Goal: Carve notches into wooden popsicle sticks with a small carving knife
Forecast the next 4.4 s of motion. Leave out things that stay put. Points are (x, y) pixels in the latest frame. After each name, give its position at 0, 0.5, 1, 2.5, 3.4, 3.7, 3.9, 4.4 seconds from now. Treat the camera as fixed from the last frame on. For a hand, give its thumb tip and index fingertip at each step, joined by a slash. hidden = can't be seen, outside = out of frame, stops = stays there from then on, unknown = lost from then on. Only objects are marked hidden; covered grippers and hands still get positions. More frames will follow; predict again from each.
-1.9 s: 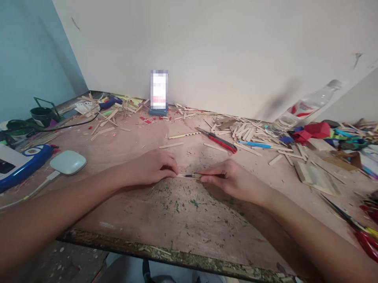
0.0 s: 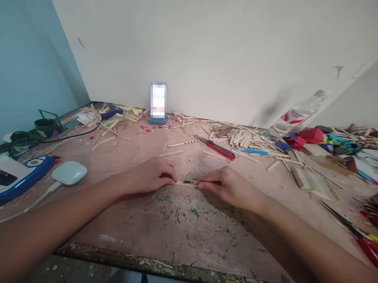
left hand: (175, 181)/(175, 186) (182, 184)/(176, 184) stops
right hand: (196, 185)/(189, 181) (196, 186)/(190, 186) (197, 184)/(191, 188) (196, 183)/(196, 190) stops

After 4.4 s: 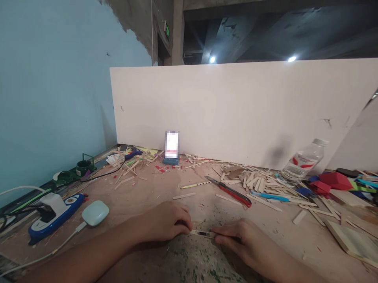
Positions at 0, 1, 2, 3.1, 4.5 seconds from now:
right hand: (212, 238)/(212, 249) (212, 237)/(212, 248) (213, 237)/(213, 249) (212, 237)/(213, 249) (209, 239)/(203, 238)

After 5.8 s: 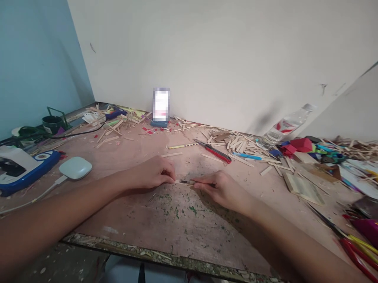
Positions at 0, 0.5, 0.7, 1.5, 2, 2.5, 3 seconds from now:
small carving knife: (197, 183) (199, 182) (201, 182) (201, 179) (205, 182) (207, 186) (199, 196)
wooden popsicle stick: (182, 184) (184, 184) (184, 184) (188, 169) (183, 187) (185, 206) (185, 204)
left hand: (179, 182)/(174, 181) (178, 183)/(173, 181) (179, 183)/(173, 182) (176, 166)/(176, 169) (173, 184)/(172, 187) (174, 199)/(175, 203) (173, 201)/(174, 206)
right hand: (192, 185)/(191, 184) (195, 184)/(192, 184) (197, 183)/(191, 183) (199, 182)/(192, 182) (203, 185)/(198, 188) (205, 188)/(204, 191) (197, 199)/(188, 197)

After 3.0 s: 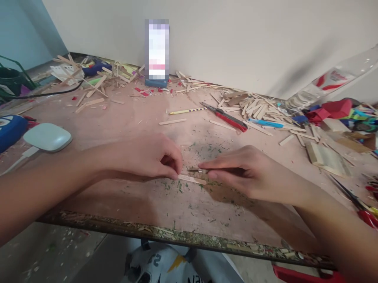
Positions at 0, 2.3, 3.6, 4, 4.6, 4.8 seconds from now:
small carving knife: (209, 171) (209, 181) hidden hidden hidden (204, 175)
left hand: (177, 175)/(178, 181) (182, 166)/(183, 173) (194, 200)/(190, 170) (196, 199)/(192, 168) (196, 197)/(190, 172) (195, 198)/(196, 167)
right hand: (208, 175)/(196, 172) (210, 184)/(216, 195) unknown

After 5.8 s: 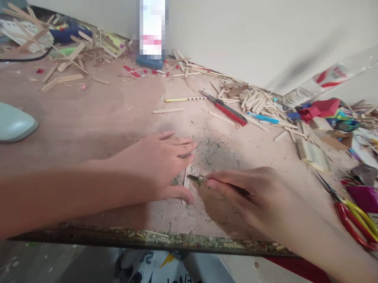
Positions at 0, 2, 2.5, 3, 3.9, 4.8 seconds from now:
small carving knife: (210, 182) hidden hidden (236, 208) (223, 203) (217, 200)
wooden popsicle stick: (187, 181) hidden hidden (203, 192) (202, 195) (200, 196)

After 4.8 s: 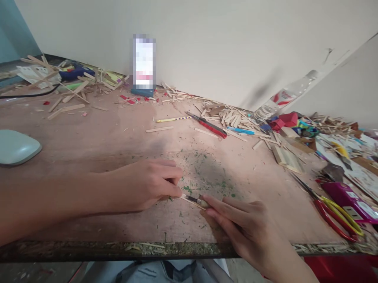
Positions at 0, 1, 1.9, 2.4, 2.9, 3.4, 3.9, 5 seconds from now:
small carving knife: (206, 205) (208, 201) (208, 206) (208, 207) (208, 208) (214, 199) (202, 201) (201, 202)
left hand: (168, 182)/(174, 200) (167, 183)/(173, 199) (190, 195)/(186, 203) (172, 188)/(175, 199) (177, 178)/(176, 190) (171, 180)/(177, 193) (175, 186)/(175, 200) (174, 186)/(175, 200)
right hand: (213, 211)/(198, 196) (214, 207)/(203, 196) (210, 213)/(202, 202) (211, 215)/(201, 204) (211, 216)/(200, 205) (217, 205)/(210, 198) (212, 208)/(198, 198) (227, 215)/(199, 203)

